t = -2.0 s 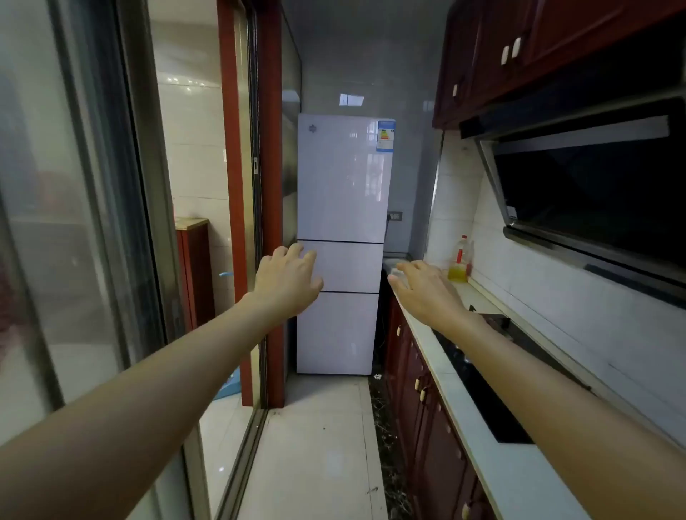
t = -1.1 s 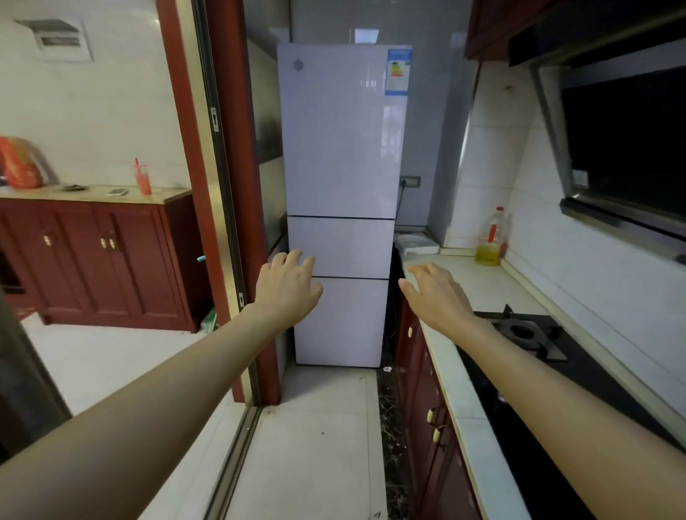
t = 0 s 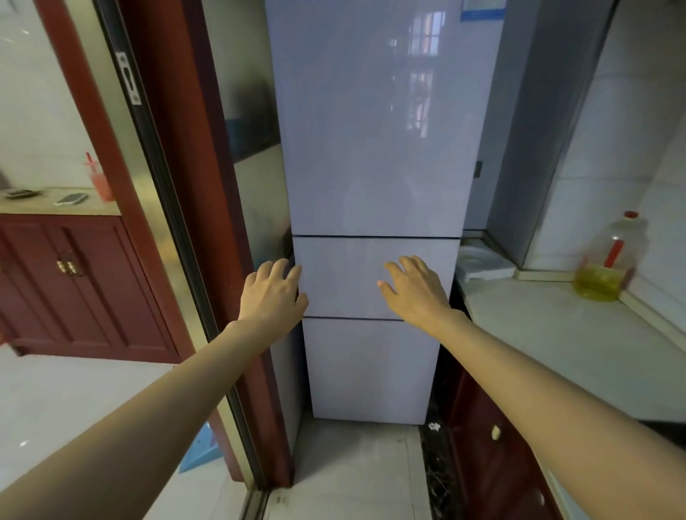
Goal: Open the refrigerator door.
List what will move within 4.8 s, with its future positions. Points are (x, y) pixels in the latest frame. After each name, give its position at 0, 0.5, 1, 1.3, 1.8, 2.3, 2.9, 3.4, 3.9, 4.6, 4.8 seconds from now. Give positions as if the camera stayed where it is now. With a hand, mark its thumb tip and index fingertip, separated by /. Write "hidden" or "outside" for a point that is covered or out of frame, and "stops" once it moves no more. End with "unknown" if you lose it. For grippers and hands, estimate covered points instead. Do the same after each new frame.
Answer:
upper refrigerator door: (381, 97) (381, 97) (381, 97) (381, 97) (356, 106) (355, 114) (378, 110) (422, 119) (514, 110) (552, 103) (553, 103)
left hand: (305, 287)/(298, 261) (303, 232)/(299, 217) (282, 188)/(274, 170) (277, 193)/(271, 174) (275, 198)/(269, 182) (271, 213)/(268, 193) (267, 228)/(258, 208) (323, 263)/(316, 232) (433, 271)/(432, 237) (512, 227)/(518, 193) (534, 226)/(543, 192)
right hand: (382, 278)/(389, 262) (351, 231)/(354, 220) (299, 183)/(296, 167) (282, 182)/(272, 165) (278, 181)/(284, 169) (277, 189)/(280, 175) (297, 214)/(291, 194) (380, 247)/(370, 213) (499, 270)/(506, 223) (592, 263)/(637, 217) (616, 258)/(666, 212)

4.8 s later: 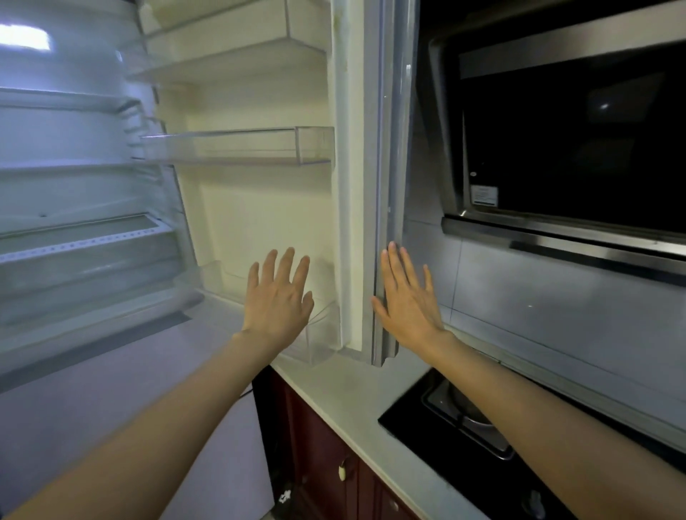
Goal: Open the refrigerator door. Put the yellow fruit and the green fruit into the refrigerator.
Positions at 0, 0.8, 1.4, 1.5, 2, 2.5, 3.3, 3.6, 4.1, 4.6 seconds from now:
left hand: (309, 289)/(303, 253) (333, 274)/(331, 244) (329, 276)/(326, 246) (330, 276)/(326, 246) (355, 307)/(353, 277) (576, 480)/(567, 427) unknown
right hand: (375, 294)/(389, 250) (391, 275)/(402, 236) (392, 272)/(400, 235) (392, 270)/(400, 235) (417, 304)/(428, 276) outside unknown

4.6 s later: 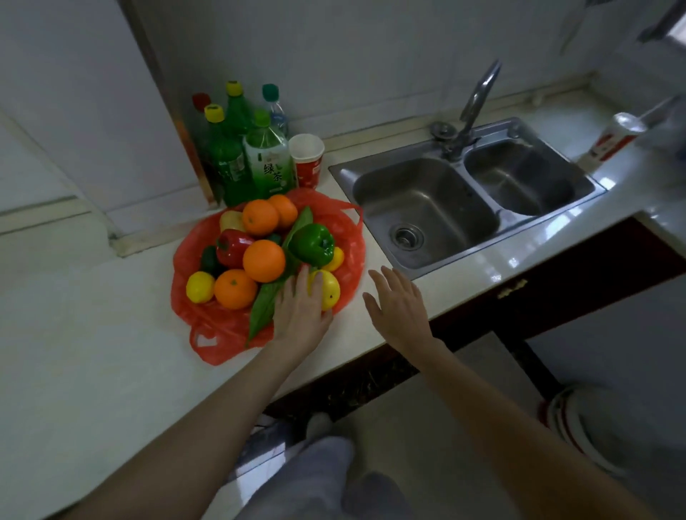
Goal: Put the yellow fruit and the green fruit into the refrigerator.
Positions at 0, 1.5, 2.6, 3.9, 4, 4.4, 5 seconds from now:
large yellow pear: (325, 289) (236, 326) hidden hidden hidden hidden hidden
green bell pepper: (312, 244) (269, 228) hidden hidden hidden hidden hidden
left hand: (328, 314)/(316, 276) (267, 326)/(207, 314) unknown
right hand: (366, 293)/(374, 269) (273, 247)/(257, 209) unknown

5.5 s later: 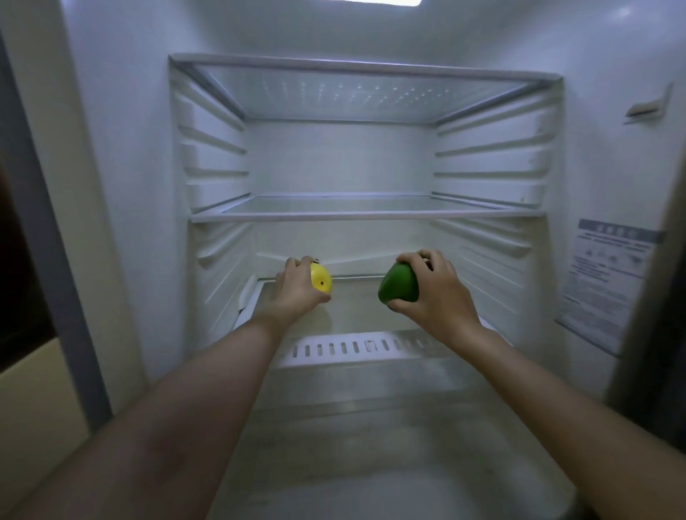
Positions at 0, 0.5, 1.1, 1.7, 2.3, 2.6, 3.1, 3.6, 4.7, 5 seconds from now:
large yellow pear: (317, 280) (321, 279) (335, 281) (323, 284) stops
green bell pepper: (401, 284) (403, 288) (418, 298) (447, 300) (350, 165) (320, 167) (313, 170) (302, 167) stops
left hand: (330, 296)/(314, 262) (337, 294)/(317, 257) (345, 297)/(333, 256) (351, 299)/(337, 265) (300, 236)/(281, 173) (290, 173)/(267, 131) (295, 161)/(283, 141) (294, 166)/(280, 151) (394, 393)/(375, 342) outside
right hand: (390, 300)/(399, 260) (393, 306)/(401, 263) (408, 316)/(415, 269) (429, 321)/(444, 261) (326, 190)/(362, 123) (298, 175)/(330, 126) (287, 175)/(323, 129) (288, 181)/(326, 136) (568, 422)/(569, 374) outside

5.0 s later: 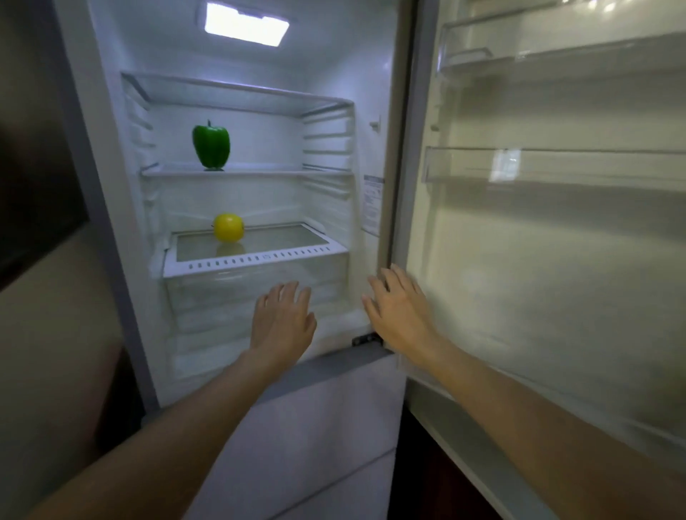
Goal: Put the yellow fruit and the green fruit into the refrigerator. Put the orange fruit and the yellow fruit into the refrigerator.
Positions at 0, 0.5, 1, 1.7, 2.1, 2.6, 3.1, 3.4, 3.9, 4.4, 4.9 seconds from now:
left hand: (305, 321)/(301, 300) (452, 363)/(447, 335) outside unknown
right hand: (369, 298)/(378, 296) (577, 370)/(576, 354) unknown

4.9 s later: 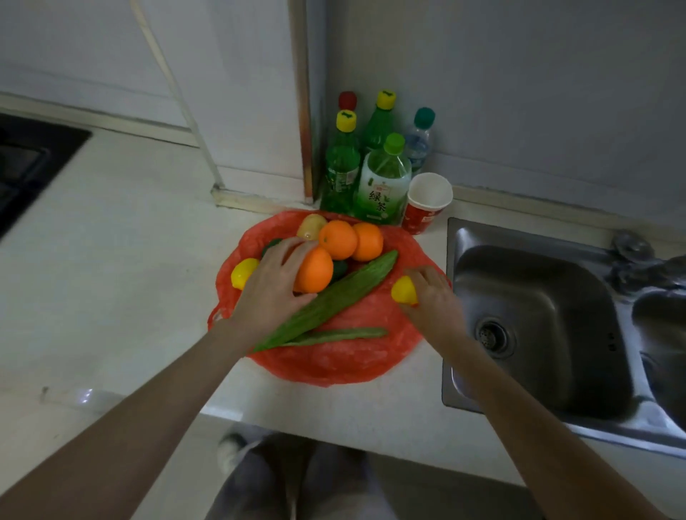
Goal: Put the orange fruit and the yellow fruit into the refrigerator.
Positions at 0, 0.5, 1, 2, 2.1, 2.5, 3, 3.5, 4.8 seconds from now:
orange: (310, 269) (98, 293) outside hidden hidden hidden hidden hidden hidden
small yellow lemon: (405, 291) (233, 282) outside hidden hidden hidden hidden hidden hidden
left hand: (316, 296)/(314, 241) (122, 322)/(75, 258) outside unknown
right hand: (400, 302)/(405, 270) (223, 306)/(227, 253) outside unknown

